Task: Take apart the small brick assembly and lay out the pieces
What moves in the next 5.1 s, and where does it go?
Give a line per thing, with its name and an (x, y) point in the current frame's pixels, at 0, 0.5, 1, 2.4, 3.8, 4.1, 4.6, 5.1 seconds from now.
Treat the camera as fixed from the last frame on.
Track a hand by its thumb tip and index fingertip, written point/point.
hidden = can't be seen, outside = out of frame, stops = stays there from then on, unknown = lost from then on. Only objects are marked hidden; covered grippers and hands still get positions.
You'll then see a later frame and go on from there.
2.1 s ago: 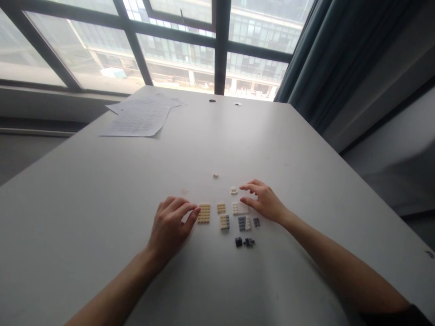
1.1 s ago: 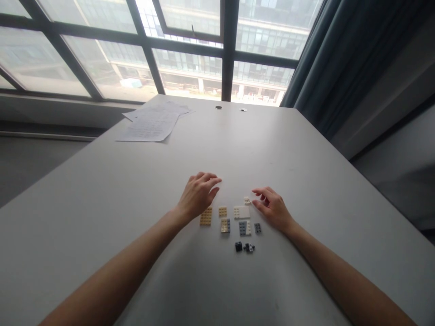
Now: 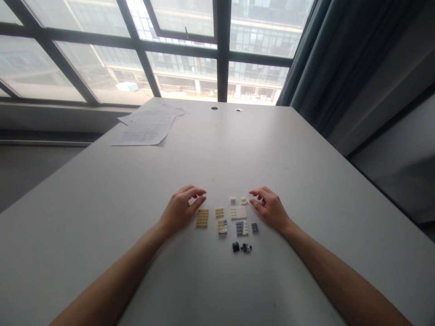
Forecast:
small white brick: (243, 200) (244, 201) hidden (292, 188) stops
large tan plate: (203, 218) (203, 218) hidden (203, 219) (265, 193) stops
left hand: (205, 197)/(206, 196) (213, 203)/(216, 199) (251, 190)/(253, 190) (206, 226)/(209, 213) (267, 194)/(265, 179) (215, 192)/(214, 184) (204, 208)/(205, 202) (204, 208)/(205, 203)
right hand: (253, 200)/(249, 195) (246, 203)/(242, 199) (285, 191)/(280, 191) (282, 204)/(276, 200) (291, 195)/(287, 194) (280, 200)/(274, 194) (274, 204)/(267, 201) (262, 205)/(257, 201)

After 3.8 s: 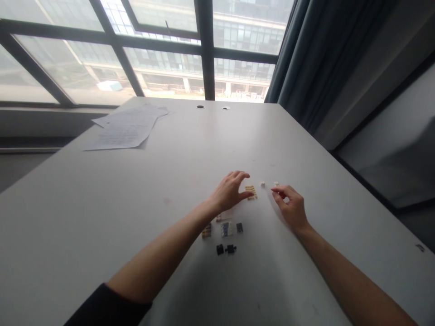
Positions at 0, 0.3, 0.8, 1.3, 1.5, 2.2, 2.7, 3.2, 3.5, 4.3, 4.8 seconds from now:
small tan plate: (203, 216) (203, 216) (203, 216) (203, 216) (203, 216) (202, 216) (206, 208) hidden hidden hidden (261, 194)
left hand: (252, 193)/(250, 178) (197, 195)/(195, 186) (186, 212)/(187, 206) (185, 212)/(187, 207) (185, 212)/(187, 207) stops
right hand: (276, 192)/(272, 191) (265, 198)/(259, 192) (260, 202)/(253, 200) (247, 204)/(241, 200) (214, 212)/(210, 206) (200, 221)/(200, 217) (206, 212)/(203, 209) (265, 206)/(261, 204) (256, 208)/(251, 206) (263, 195)/(257, 193) (264, 197)/(258, 191)

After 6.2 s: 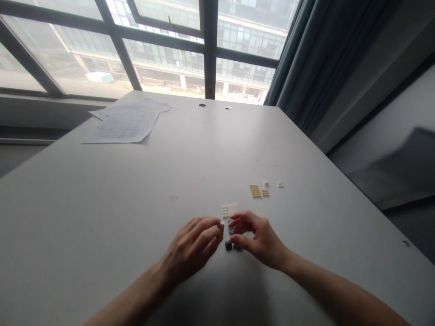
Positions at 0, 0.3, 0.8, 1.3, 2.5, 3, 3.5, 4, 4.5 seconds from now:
tan brick: (222, 228) (231, 230) (276, 193) stops
narrow grey brick: (218, 226) (218, 226) (218, 226) (218, 226) (282, 196) (279, 194) stops
white plate: (230, 210) (230, 210) (230, 210) (230, 210) (230, 210) (230, 210) (230, 210) (233, 209) (255, 208)
left hand: (217, 239)/(222, 234) (215, 243)/(224, 236) (207, 225)/(209, 220) (208, 224)/(209, 220) (205, 222)/(208, 218) (205, 222)/(208, 219) (211, 222)/(213, 212) (224, 219)/(232, 216) (244, 216)/(253, 215)
right hand: (231, 239)/(231, 219) (229, 235)/(230, 226) (276, 193)/(273, 189) (275, 192)/(274, 186) (283, 200)/(279, 191) (278, 199)/(274, 192) (274, 205)/(272, 197) (244, 224)/(234, 220) (263, 219)/(253, 214)

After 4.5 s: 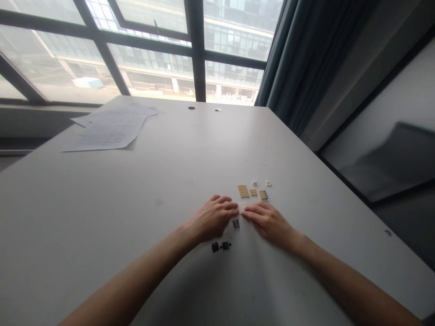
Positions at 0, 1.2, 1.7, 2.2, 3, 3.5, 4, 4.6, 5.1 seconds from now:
grey and white bricks: hidden (223, 224) (239, 225) (270, 211) stops
small grey plate: (236, 224) (235, 224) (253, 224) (285, 204) (281, 207) stops
black square brick: (215, 247) (215, 247) (215, 247) (215, 247) (215, 247) (218, 246) (257, 228) (258, 233) (258, 233)
black brick with pins: (226, 245) (226, 245) (226, 245) (226, 245) (226, 245) (225, 246) (273, 226) stops
left hand: (231, 217)/(241, 215) (223, 255)/(230, 236) (247, 263)/(244, 241) (283, 249)/(273, 228) (214, 233)/(222, 220) (210, 278)/(219, 249) (256, 254)/(262, 233) (52, 255)/(120, 220) (165, 324)/(180, 241)
right hand: (250, 219)/(240, 214) (240, 233)/(234, 228) (259, 234)/(250, 229) (289, 210)/(282, 207) (282, 224)/(275, 216) (231, 262)/(221, 250) (280, 237)/(270, 227) (315, 208)/(299, 199) (221, 320)/(198, 247)

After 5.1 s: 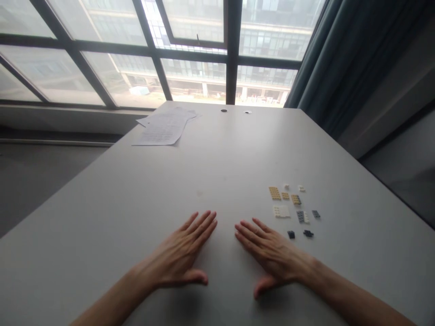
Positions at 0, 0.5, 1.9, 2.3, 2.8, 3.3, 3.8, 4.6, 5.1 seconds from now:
pile of toy bricks: hidden hidden (217, 208) (230, 207) (187, 198) (176, 201) (157, 196) (167, 183) (159, 187)
left hand: (210, 293)/(221, 227) (209, 285)/(220, 226) (215, 232)/(214, 200) (232, 225)/(233, 192) (186, 204)/(189, 187) (179, 211)/(176, 188) (146, 189)/(142, 176) (173, 190)/(167, 176) (115, 201)/(114, 164)
right hand: (257, 304)/(236, 236) (253, 294)/(234, 233) (220, 235)/(214, 192) (224, 234)/(232, 194) (185, 212)/(188, 185) (178, 228)/(188, 190) (158, 204)/(163, 178) (178, 183)/(178, 171) (306, 182)/(289, 162)

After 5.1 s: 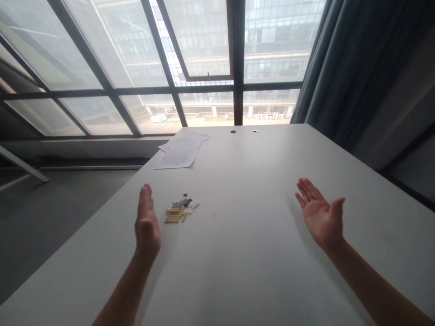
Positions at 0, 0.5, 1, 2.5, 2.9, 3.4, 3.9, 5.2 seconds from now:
pile of toy bricks: (180, 209) (180, 209) (182, 206) (243, 197) stops
thin tan strip: hidden hidden hidden hidden (239, 210) (234, 210) (232, 213) (238, 230)
right hand: (323, 202)/(302, 180) (283, 302)/(262, 243) (273, 255)/(267, 245) (246, 206)/(246, 189) (256, 212)/(251, 199) (249, 218)/(243, 208) (251, 217)/(246, 210) (246, 228)/(244, 230)

